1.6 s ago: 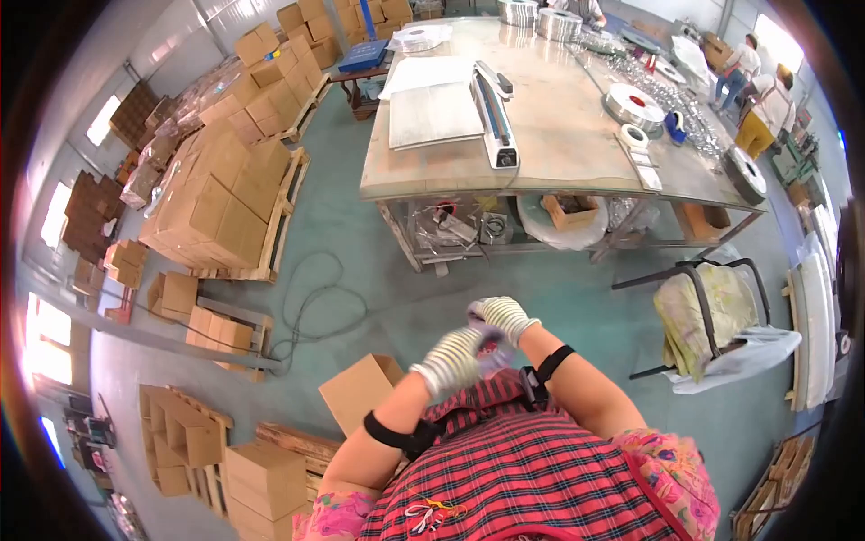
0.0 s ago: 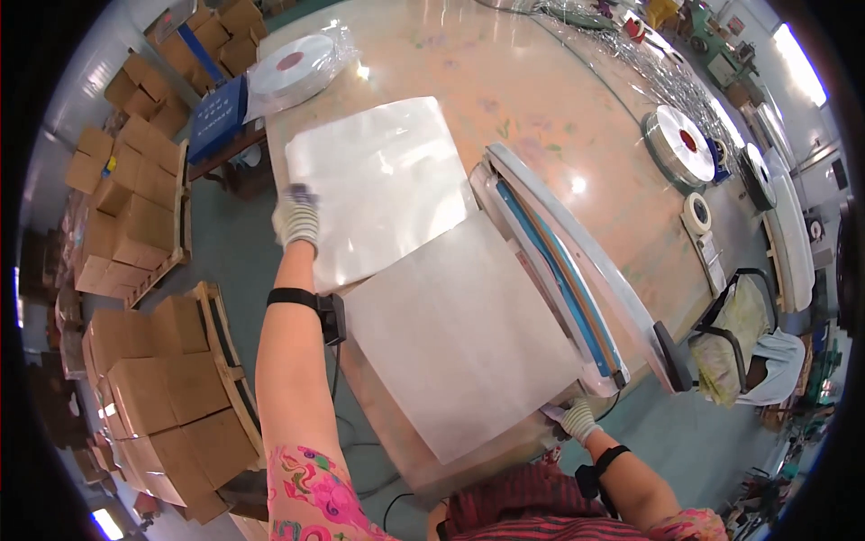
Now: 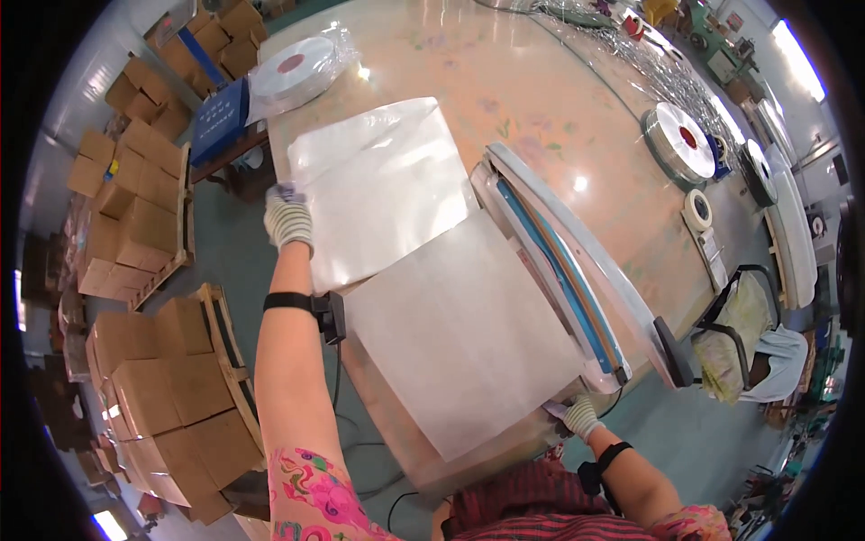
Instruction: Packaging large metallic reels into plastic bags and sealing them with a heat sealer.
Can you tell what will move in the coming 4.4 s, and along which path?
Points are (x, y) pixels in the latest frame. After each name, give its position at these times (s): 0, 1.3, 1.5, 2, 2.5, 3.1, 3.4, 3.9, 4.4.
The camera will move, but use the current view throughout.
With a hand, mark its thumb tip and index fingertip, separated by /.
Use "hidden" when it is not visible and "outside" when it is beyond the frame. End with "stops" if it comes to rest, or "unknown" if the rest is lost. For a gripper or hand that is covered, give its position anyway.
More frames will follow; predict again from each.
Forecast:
clear plastic bag: (378, 183) (560, 491) (556, 504) outside outside (476, 380) (490, 398) (498, 441) (551, 488)
silver reel with red core: (684, 139) (684, 139) (684, 139) (676, 135) (691, 124) (745, 259) (730, 392) (636, 465) (585, 472)
left hand: (295, 198)/(287, 196) (532, 509)/(466, 502) (525, 535)/(462, 534) outside outside (523, 417)/(506, 405) (527, 403)/(513, 387) (541, 449)/(533, 430) (609, 507)/(610, 487)
right hand: (543, 404)/(551, 415) (708, 257)/(711, 227) (696, 210)/(700, 178) (667, 167)/(663, 132) (686, 144)/(681, 114) (764, 264)/(743, 237) (747, 432)/(731, 374) (660, 504)/(622, 497) (623, 505)/(593, 500)

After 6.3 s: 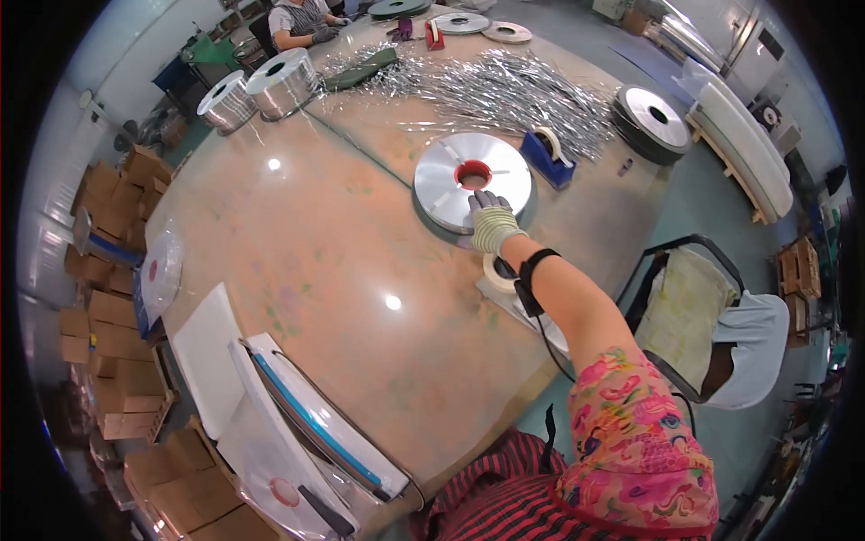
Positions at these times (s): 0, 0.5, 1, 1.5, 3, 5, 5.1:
clear plastic bag: (281, 484) (271, 460) (271, 460) (271, 460) (271, 460) (313, 480) (310, 477)
silver reel with red core: (472, 176) (482, 175) (475, 172) (474, 167) outside outside outside
left hand: (338, 525)/(322, 519) (308, 473)/(295, 469) (298, 474)/(288, 469) (356, 532)/(347, 529) outside/(309, 533) outside outside
right hand: (465, 240)/(476, 198) (457, 233)/(468, 190) (450, 230)/(459, 184) (460, 184)/(479, 148) outside outside outside

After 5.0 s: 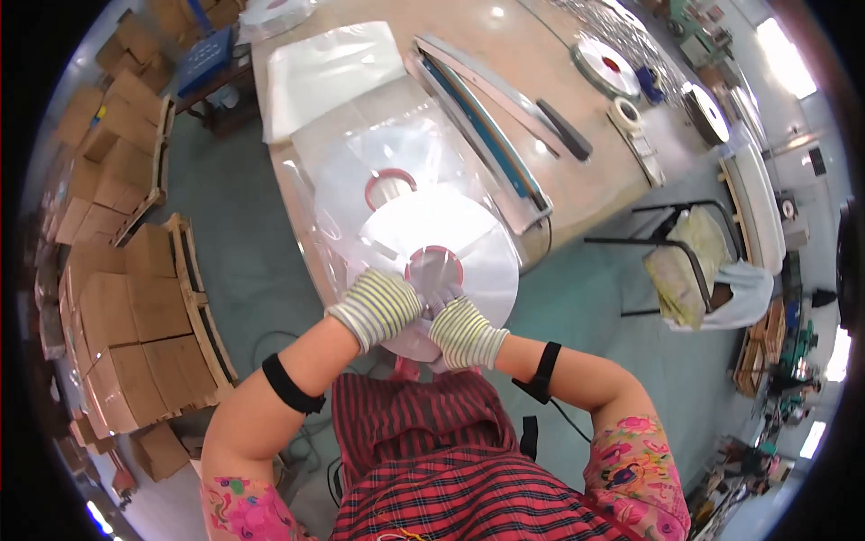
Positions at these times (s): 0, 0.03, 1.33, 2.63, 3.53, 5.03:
clear plastic bag: (399, 210) (398, 204) (388, 199) (406, 226) (538, 327) (406, 232)
silver reel with red core: (391, 187) (391, 187) hidden (408, 235) (515, 313) hidden
silver reel with red core: (434, 269) (432, 261) (387, 189) (426, 220) (541, 305) (398, 203)
left hand: (410, 300)/(404, 292) (410, 302)/(404, 294) (400, 298)/(394, 292) (274, 255)/(308, 237) (403, 245)/(423, 241) (358, 293)/(401, 283)
right hand: (437, 362)/(412, 319) (435, 357)/(413, 315) (371, 250)/(354, 217) (388, 238)/(402, 232) (570, 452)/(557, 444) (429, 272)/(404, 235)

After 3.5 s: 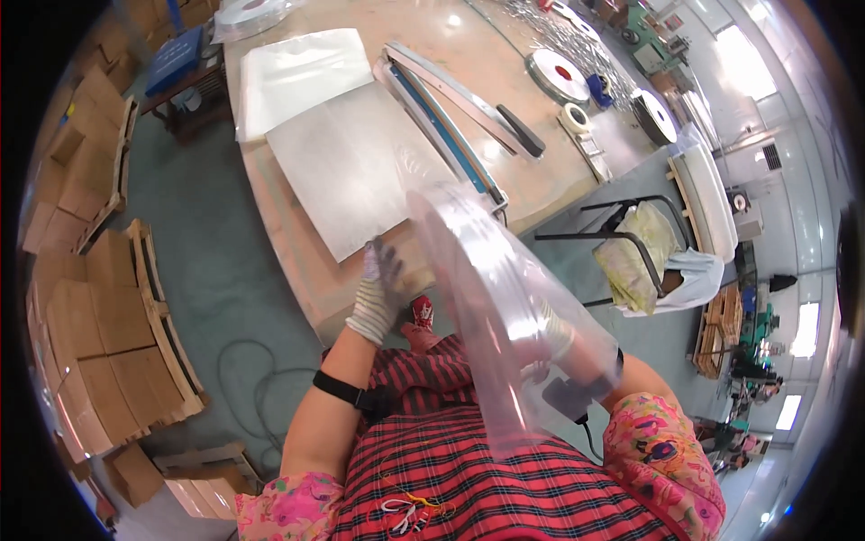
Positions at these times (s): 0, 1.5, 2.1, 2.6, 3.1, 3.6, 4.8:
clear plastic bag: (500, 311) (365, 235) (362, 235) (298, 280) (300, 274) (289, 271) (326, 266)
silver reel with red core: (506, 284) (366, 202) stops
silver reel with red core: (561, 73) (561, 73) (561, 73) (561, 73) (557, 71) (558, 67) (589, 86)
left hand: (369, 243)/(385, 240) (327, 292)/(365, 281) (357, 317)/(364, 323) (324, 347)/(318, 354) (376, 386)/(347, 416) (343, 403)/(300, 432) (354, 376)/(324, 390)
right hand: (547, 417)/(533, 415) (394, 268)/(369, 234) (369, 258)/(351, 231) (553, 193)/(546, 184) (536, 89)/(545, 72) (538, 82)/(547, 65) (597, 85)/(582, 86)

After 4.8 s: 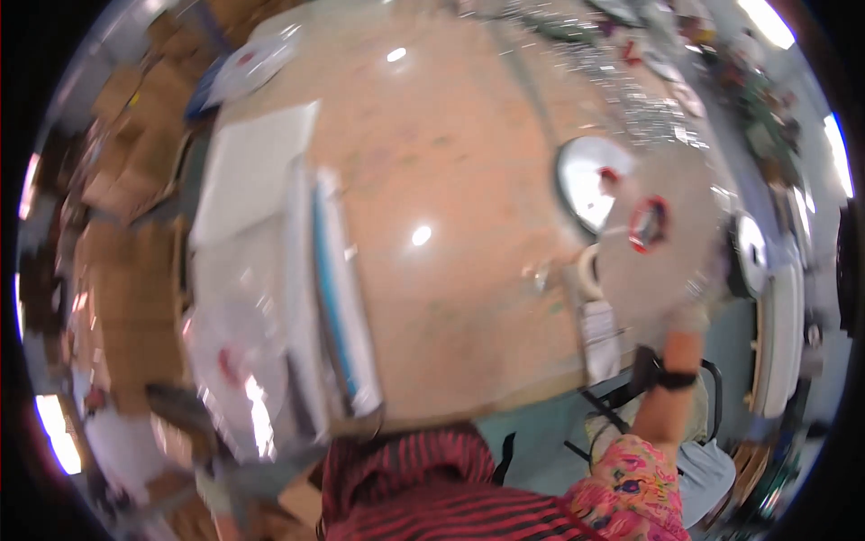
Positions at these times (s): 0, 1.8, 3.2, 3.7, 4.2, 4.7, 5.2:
clear plastic bag: (243, 372) (264, 342) (275, 357) (276, 353) (272, 356) (273, 354) (291, 345)
silver reel with red core: (653, 227) (284, 456) (270, 435) (265, 383) (255, 380) (242, 375) (239, 362)
left hand: (215, 459)/(203, 453) (267, 444)/(265, 435) (263, 444)/(260, 439) (263, 435)/(259, 429) (265, 449)/(262, 444) (270, 451)/(265, 446) (239, 411)/(253, 404)
right hand: (668, 227)/(649, 218) (309, 495)/(277, 470) (293, 482)/(269, 455) (273, 435)/(276, 419) (289, 426)/(267, 397) (282, 423)/(254, 383) (290, 416)/(254, 378)

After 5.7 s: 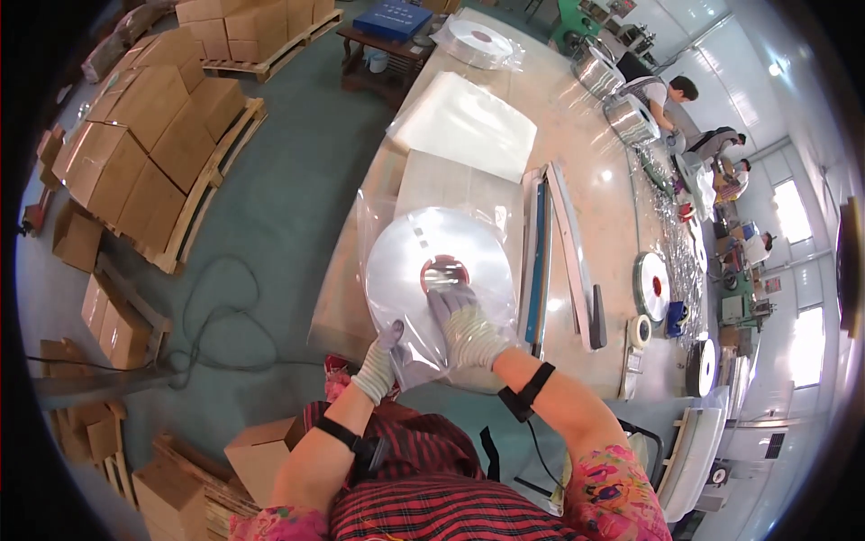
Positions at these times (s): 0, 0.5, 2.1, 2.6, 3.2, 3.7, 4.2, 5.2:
clear plastic bag: (439, 284) (456, 287) (464, 426) (459, 349) (446, 272) (436, 283) (426, 281) (416, 283)
silver reel with red core: (443, 277) (459, 277) (464, 413) (474, 341) (461, 262) (449, 276) (441, 276) (427, 275)
left hand: (400, 320)/(409, 320) (408, 324)/(420, 324) (462, 391)/(476, 374) (442, 336)/(464, 328) (435, 280)/(459, 283) unknown
right hand: (444, 354)/(437, 291) (436, 312)/(452, 297) (461, 443)/(443, 437) (418, 343)/(443, 361) (407, 257)/(447, 268) (407, 326)/(440, 277) (416, 343)/(417, 289) (483, 342)/(475, 345)

